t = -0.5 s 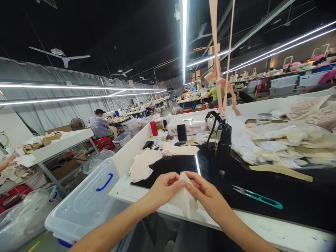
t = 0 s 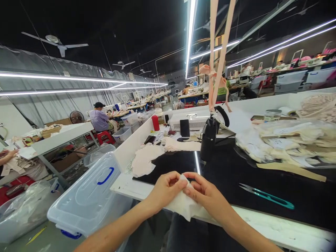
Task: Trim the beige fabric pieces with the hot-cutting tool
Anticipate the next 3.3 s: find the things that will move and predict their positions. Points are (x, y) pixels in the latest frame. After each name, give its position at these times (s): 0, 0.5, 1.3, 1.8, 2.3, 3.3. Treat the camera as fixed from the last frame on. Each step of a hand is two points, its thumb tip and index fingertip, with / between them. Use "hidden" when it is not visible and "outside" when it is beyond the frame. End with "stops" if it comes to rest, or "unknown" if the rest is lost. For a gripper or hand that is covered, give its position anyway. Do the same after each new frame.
beige fabric piece: (184, 200) (181, 201) (178, 206) (175, 201) (178, 178) (180, 148)
left hand: (191, 177)/(181, 188) (175, 170)/(169, 187) (166, 177)/(160, 193) (161, 173)/(162, 193) (169, 163)/(165, 171) (163, 146)/(167, 146)

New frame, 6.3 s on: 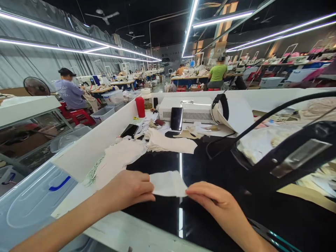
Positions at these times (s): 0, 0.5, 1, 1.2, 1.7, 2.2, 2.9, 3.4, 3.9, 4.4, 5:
black hot-cutting tool: (295, 161) (295, 161) (275, 174) (248, 152) (219, 143) stops
beige fabric piece: (167, 184) (172, 204) (176, 208) (177, 205) (178, 209) (178, 210) (177, 211) (175, 210) (170, 206) stops
left hand: (153, 190)/(143, 196) (180, 198)/(179, 204) (183, 198)/(185, 205) (187, 191)/(184, 188) (187, 192)/(186, 191) (187, 192)/(187, 193) (187, 193)/(187, 191) (187, 193)/(188, 198) (184, 199)/(191, 206) (187, 199)/(192, 202) (188, 200)/(192, 202)

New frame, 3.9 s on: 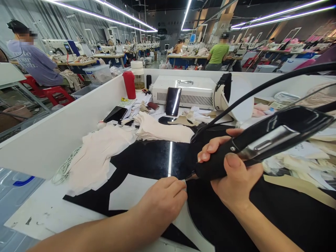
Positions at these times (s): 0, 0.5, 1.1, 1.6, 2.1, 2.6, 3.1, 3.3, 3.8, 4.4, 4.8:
black hot-cutting tool: (260, 142) (259, 144) (261, 142) (261, 142) (257, 145) (255, 144) (264, 144) (277, 164) (311, 209) (301, 202) (289, 194)
beige fabric piece: (160, 201) (159, 201) (158, 200) (158, 200) (159, 201) (158, 201) (156, 197) (149, 187) (145, 183) stops
left hand: (176, 193)/(183, 200) (180, 194)/(184, 196) (181, 195)/(184, 195) (181, 196)/(184, 195) (182, 195)/(185, 196) (183, 197)/(187, 194) (177, 188)/(180, 187) (165, 173)/(172, 174) (192, 205)/(188, 205) (188, 201)/(185, 210) (185, 201)/(185, 211)
right hand: (223, 149)/(227, 135) (223, 150)/(228, 136) (227, 149)/(231, 135) (224, 150)/(231, 135) (220, 149)/(228, 138) (220, 152)/(225, 137) (227, 150)/(234, 136) (250, 162)/(252, 141) (280, 208)/(272, 172) (280, 205)/(273, 168) (256, 191)/(260, 164)

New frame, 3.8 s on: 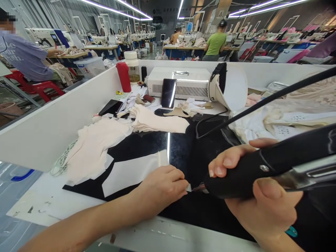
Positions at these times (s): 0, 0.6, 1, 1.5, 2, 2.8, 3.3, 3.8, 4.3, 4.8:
black hot-cutting tool: (278, 168) (273, 165) (265, 161) (268, 171) (286, 174) (275, 179) (271, 160) (258, 153) (270, 159) (272, 160)
left hand: (187, 189)/(183, 189) (183, 185)/(180, 194) (180, 186)/(180, 194) (182, 187)/(181, 193) (173, 187)/(173, 196) (176, 192)/(174, 199) (174, 192)/(175, 200) (175, 192)/(176, 200) (173, 191)/(176, 198) (175, 192)/(178, 197)
right hand: (256, 174)/(254, 148) (256, 171)/(255, 145) (238, 164)/(244, 143) (246, 174)/(248, 149) (247, 178)/(251, 154) (247, 181)/(254, 156) (231, 164)/(241, 145) (215, 161)/(225, 145) (230, 164)/(240, 147) (228, 164)/(237, 148)

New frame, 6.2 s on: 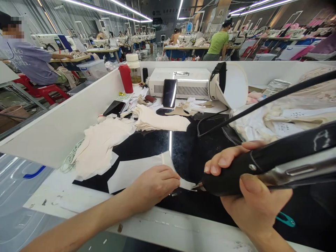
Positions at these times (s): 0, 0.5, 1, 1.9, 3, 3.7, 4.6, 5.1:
black hot-cutting tool: (270, 165) (273, 163) (285, 121) (269, 144) (242, 142) (248, 141) stops
beige fabric piece: (148, 169) (147, 170) (165, 186) (160, 189) (157, 193) stops
left hand: (176, 184)/(180, 189) (176, 183)/(179, 187) (163, 180)/(167, 185) (177, 188)/(183, 175) (173, 191)/(177, 176) (176, 190)/(172, 176) (172, 191)/(171, 176) (175, 191)/(177, 177)
right hand: (239, 171)/(244, 149) (234, 166)/(240, 149) (232, 129)/(242, 122) (233, 145)/(234, 135) (206, 145)/(213, 141) (215, 143)/(215, 136) (215, 143)/(216, 137) (212, 143)/(219, 135)

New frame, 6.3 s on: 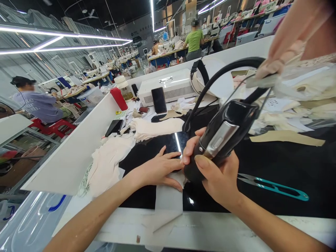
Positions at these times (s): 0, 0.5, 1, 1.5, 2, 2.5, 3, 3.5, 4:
black hot-cutting tool: (222, 140) (227, 126) (222, 129) (224, 158) (241, 169) (210, 140) (190, 124) stops
beige fabric piece: (169, 198) (170, 199) (171, 180) (174, 186) (173, 189) stops
left hand: (183, 192)/(192, 171) (176, 179)/(172, 184) (172, 185)/(178, 188) (179, 168)/(186, 167) (177, 172)/(182, 173) (173, 171)/(181, 175) (172, 172)/(179, 175) stops
right hand: (190, 152)/(197, 137) (193, 147)/(201, 132) (188, 147)/(197, 127) (206, 164)/(212, 141) (249, 172)/(236, 147) (203, 137)/(210, 118) (175, 131)/(185, 117) stops

